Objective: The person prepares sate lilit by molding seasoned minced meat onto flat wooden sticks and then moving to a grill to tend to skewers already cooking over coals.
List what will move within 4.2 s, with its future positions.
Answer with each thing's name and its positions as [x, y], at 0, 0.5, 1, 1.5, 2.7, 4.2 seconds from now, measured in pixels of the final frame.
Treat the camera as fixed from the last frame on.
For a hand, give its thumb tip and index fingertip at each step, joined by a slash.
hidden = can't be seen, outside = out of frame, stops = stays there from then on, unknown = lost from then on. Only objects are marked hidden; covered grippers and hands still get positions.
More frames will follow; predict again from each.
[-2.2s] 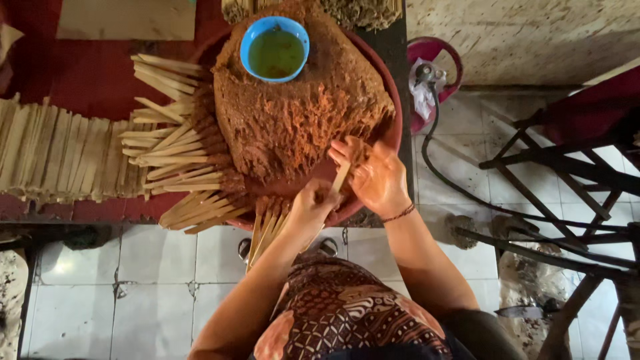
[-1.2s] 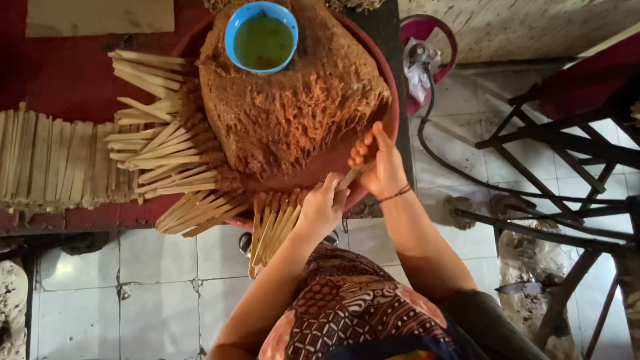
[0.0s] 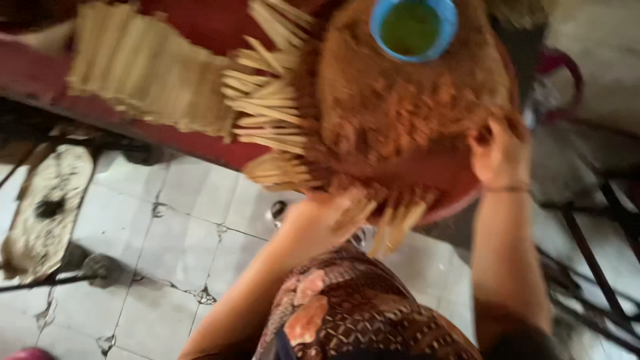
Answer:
single flat wooden skewer for minced meat: hidden [212, 83] [186, 65] [310, 179] [432, 187] [431, 205]
left hand: [351, 218]/[358, 201] [215, 115]/[214, 88] [186, 89]/[188, 87] [292, 184]/[315, 182] [420, 202]/[418, 204] [429, 226]/[425, 214]
right hand: [475, 132]/[477, 130] [469, 102]/[470, 92] [460, 137]/[459, 132] [455, 140]/[445, 142] [507, 159]/[448, 144] [479, 113]/[489, 88]

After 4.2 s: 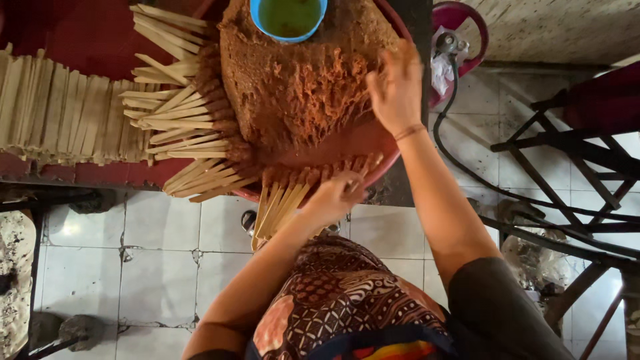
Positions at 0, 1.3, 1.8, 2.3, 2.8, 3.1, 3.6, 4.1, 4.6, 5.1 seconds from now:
bunch of raw sate skewers: [345, 172] [361, 174] [258, 193] [81, 257] [227, 218] [341, 189] [355, 184] hidden hidden hidden
left hand: [362, 195]/[360, 185] [382, 193]/[391, 194] [263, 235]/[278, 229] [91, 312]/[122, 285] [232, 255]/[255, 246] [352, 214]/[362, 214] [378, 217]/[389, 227] [109, 306]/[116, 291] outside outside
right hand: [371, 77]/[380, 53] [420, 141]/[411, 138] [241, 144]/[229, 146] [13, 205]/[24, 217] [338, 187]/[309, 156] [468, 261]/[442, 238] [466, 260]/[448, 235] [325, 137]/[310, 122] outside outside

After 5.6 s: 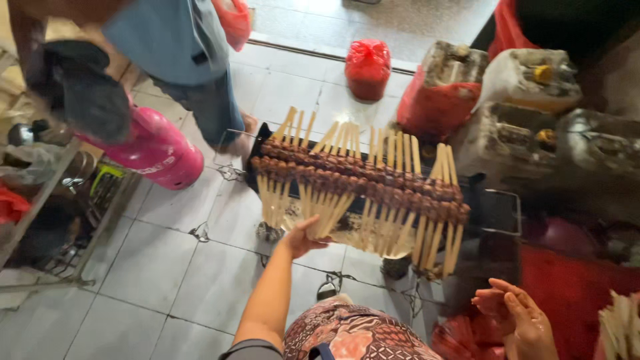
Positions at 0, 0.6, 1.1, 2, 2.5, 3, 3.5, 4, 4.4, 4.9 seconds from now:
bunch of grilled sate skewers: [323, 200] [331, 199] [573, 264] outside hidden hidden hidden outside stops
small bunch of grilled sate skewers: [273, 190] [273, 190] [273, 190] [273, 190] [273, 190] [279, 199] [338, 194] outside outside outside
left hand: [319, 219]/[331, 223] [331, 228]/[331, 235] [480, 257]/[508, 239] [608, 273]/outside [288, 262]/[290, 273] [271, 212]/[293, 219] [333, 225]/[338, 224] [636, 297]/outside [629, 281]/outside [639, 328]/outside
right hand: [510, 297]/[495, 283] [508, 288]/[490, 277] outside outside outside/[590, 339] [536, 319]/[511, 302] outside outside outside outside

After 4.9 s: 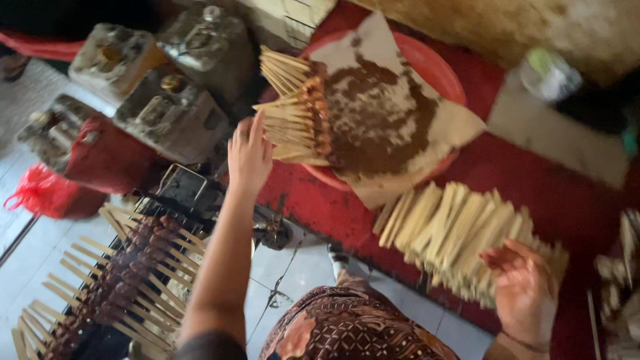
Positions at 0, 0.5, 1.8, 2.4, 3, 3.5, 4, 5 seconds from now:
left hand: [267, 144]/[261, 115] [314, 299]/[318, 290] outside outside outside outside/[150, 359] outside outside
right hand: [531, 259]/[507, 245] outside outside outside [311, 327]/[301, 318] [308, 313]/[303, 306] [309, 316]/[304, 308] [319, 313]/[314, 306]

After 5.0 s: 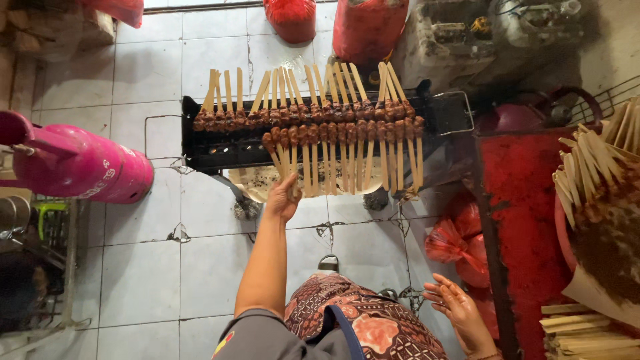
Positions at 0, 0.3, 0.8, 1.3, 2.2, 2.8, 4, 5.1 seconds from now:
left hand: [296, 175]/[290, 175] [286, 174]/[285, 175] [287, 174]/[286, 171] [288, 172]/[285, 169] [271, 174]/[275, 175] [384, 225]/[383, 215] outside outside
right hand: [443, 288]/[433, 278] [439, 286]/[430, 277] [436, 286]/[429, 276] [435, 286]/[429, 277] [449, 293]/[439, 282] outside outside outside

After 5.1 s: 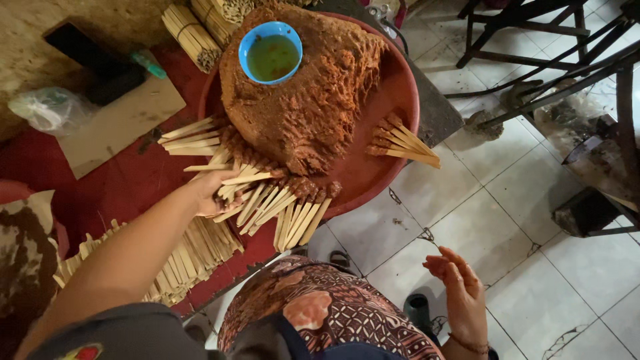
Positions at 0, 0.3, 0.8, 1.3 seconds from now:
bunch of raw sate skewers: [245, 178] [249, 186] [392, 186] [328, 203]
left hand: [239, 173]/[245, 186] [244, 188]/[251, 204] [371, 209]/[354, 218] [322, 238]/[317, 244]
right hand: [452, 263]/[439, 250] [454, 262]/[440, 251] [474, 281]/[459, 261] [391, 179]/[355, 161]

